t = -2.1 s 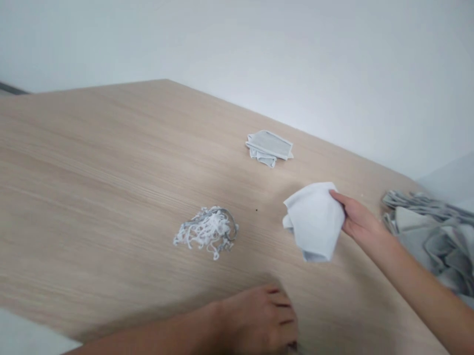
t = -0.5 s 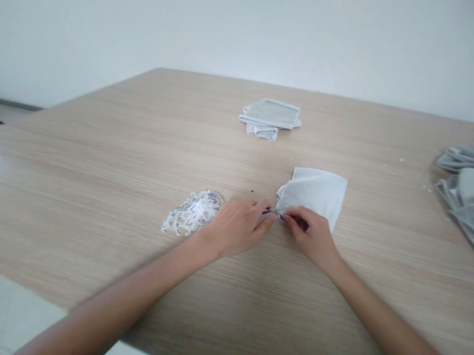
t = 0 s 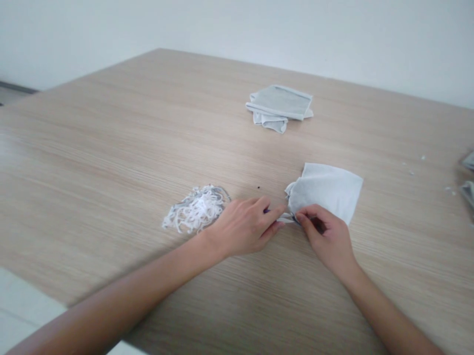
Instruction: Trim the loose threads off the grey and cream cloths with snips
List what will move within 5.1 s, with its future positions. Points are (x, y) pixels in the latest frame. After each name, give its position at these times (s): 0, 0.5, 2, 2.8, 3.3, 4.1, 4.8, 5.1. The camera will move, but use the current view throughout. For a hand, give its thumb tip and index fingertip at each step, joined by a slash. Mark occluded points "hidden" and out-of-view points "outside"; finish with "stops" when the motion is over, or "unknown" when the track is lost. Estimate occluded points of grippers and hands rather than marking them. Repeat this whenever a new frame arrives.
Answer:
purple thread snips: (276, 214) (281, 213) (284, 213) (268, 199) (192, 139) (182, 149) (248, 203) (249, 206)
left hand: (282, 223)/(283, 211) (287, 221)/(286, 208) (290, 223)/(289, 213) (270, 206)/(268, 196) (198, 143)/(207, 132) (180, 152)/(197, 145) (248, 209)/(254, 197) (248, 211)/(254, 199)
right hand: (297, 214)/(296, 222) (300, 216)/(297, 223) (301, 217)/(301, 225) (311, 212)/(311, 220) (252, 203)/(250, 208) (241, 180)/(239, 182) (290, 220)/(285, 219) (291, 219)/(282, 218)

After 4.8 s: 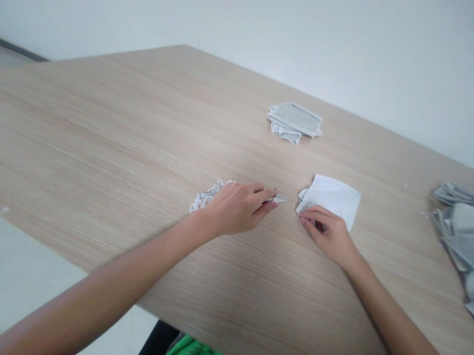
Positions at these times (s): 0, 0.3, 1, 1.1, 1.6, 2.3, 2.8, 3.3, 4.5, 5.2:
purple thread snips: (273, 199) (273, 202) (277, 210) (279, 211) (278, 209) (303, 207) (308, 207) (308, 206) (300, 209) (289, 200)
folded pale grey cloth: (330, 202) (330, 202) (330, 202) (330, 202) (334, 207) (340, 207) (341, 206) (342, 204) (343, 203) (338, 205)
left hand: (274, 204)/(277, 195) (274, 205)/(277, 196) (279, 214)/(279, 207) (280, 215)/(280, 208) (280, 213)/(283, 205) (305, 211)/(308, 197) (304, 214)/(309, 198) (301, 213)/(308, 200) (308, 210)/(309, 205) (296, 201)/(300, 195)
right hand: (301, 220)/(296, 220) (303, 220)/(293, 218) (303, 215)/(295, 217) (303, 215)/(292, 216) (303, 214)/(301, 216) (313, 203)/(310, 207) (313, 203)/(309, 208) (319, 200)/(311, 208) (317, 202)/(312, 207) (338, 184)/(327, 185)

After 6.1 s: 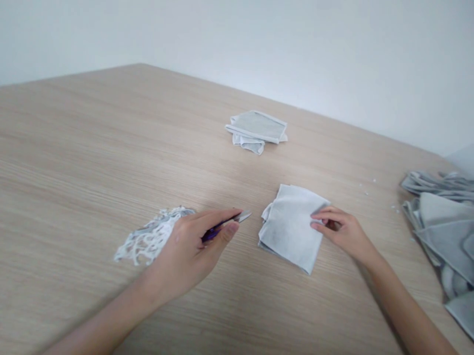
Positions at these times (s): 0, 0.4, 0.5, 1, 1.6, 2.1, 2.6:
purple thread snips: (227, 224) (223, 223) (210, 218) (116, 199) (123, 201) (132, 199) (116, 221)
folded pale grey cloth: (294, 226) (293, 226) (296, 228) (296, 228) (291, 223) (300, 207) (326, 99)
left hand: (238, 225)/(244, 213) (235, 222)/(242, 213) (217, 217)/(226, 206) (120, 196)/(152, 189) (133, 204)/(156, 193) (143, 200)/(159, 192) (123, 219)/(150, 207)
right hand: (312, 225)/(310, 220) (330, 220)/(326, 221) (335, 216)/(332, 217) (175, 233)/(165, 242) (273, 239)/(281, 207) (306, 223)/(297, 215) (337, 70)/(337, 85)

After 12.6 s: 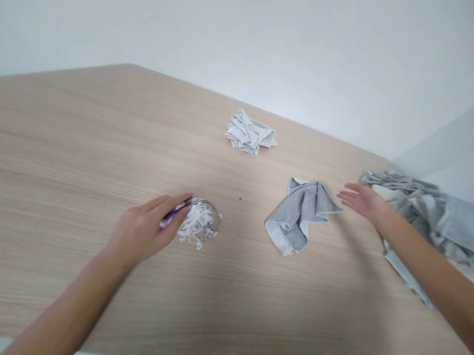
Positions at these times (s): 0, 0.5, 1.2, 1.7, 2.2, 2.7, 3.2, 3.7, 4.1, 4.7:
purple thread snips: (176, 211) (183, 209) (284, 251) (280, 248) (284, 249) (290, 251) (285, 247) (243, 201) (198, 176) (193, 174)
short white thread: hidden hidden hidden (299, 252) (300, 253) (301, 254) (303, 256) (304, 240) (230, 214) hidden
left hand: (187, 213)/(194, 197) (191, 210)/(195, 199) (285, 256)/(286, 248) (285, 254)/(291, 242) (288, 253)/(295, 242) (289, 254)/(295, 243) (281, 251)/(288, 240) (251, 204)/(254, 191) (209, 179)/(210, 168) (201, 176)/(202, 165)
right hand: (345, 182)/(346, 186) (306, 257)/(304, 247) (302, 258)/(298, 259) (308, 261)/(305, 260) (308, 261)/(306, 262) (307, 261)/(305, 262) (309, 260)/(308, 260) (308, 244)/(306, 245) (235, 212)/(234, 217) (210, 204)/(204, 210)

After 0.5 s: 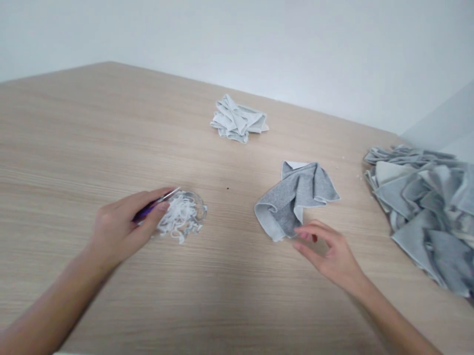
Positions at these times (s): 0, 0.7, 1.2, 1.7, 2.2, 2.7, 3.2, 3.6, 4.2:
purple thread snips: (156, 204) (271, 239) (266, 236) (271, 236) (278, 239) (272, 235) (214, 188) (156, 165) (149, 163)
short white thread: hidden hidden (288, 239) (289, 239) (290, 241) (293, 242) (291, 226) (208, 205) hidden
left hand: (163, 205)/(170, 192) (271, 244)/(274, 236) (271, 242)/(277, 229) (276, 241)/(283, 229) (277, 241)/(283, 230) (268, 239)/(275, 227) (224, 191)/(226, 177) (169, 167)/(171, 155) (157, 164)/(158, 152)
right hand: (296, 243)/(294, 233) (292, 245)/(287, 246) (298, 248)/(294, 246) (298, 247)/(294, 248) (297, 247)/(294, 248) (300, 246)/(298, 246) (296, 230)/(293, 231) (212, 203)/(211, 207) (186, 197)/(181, 204)

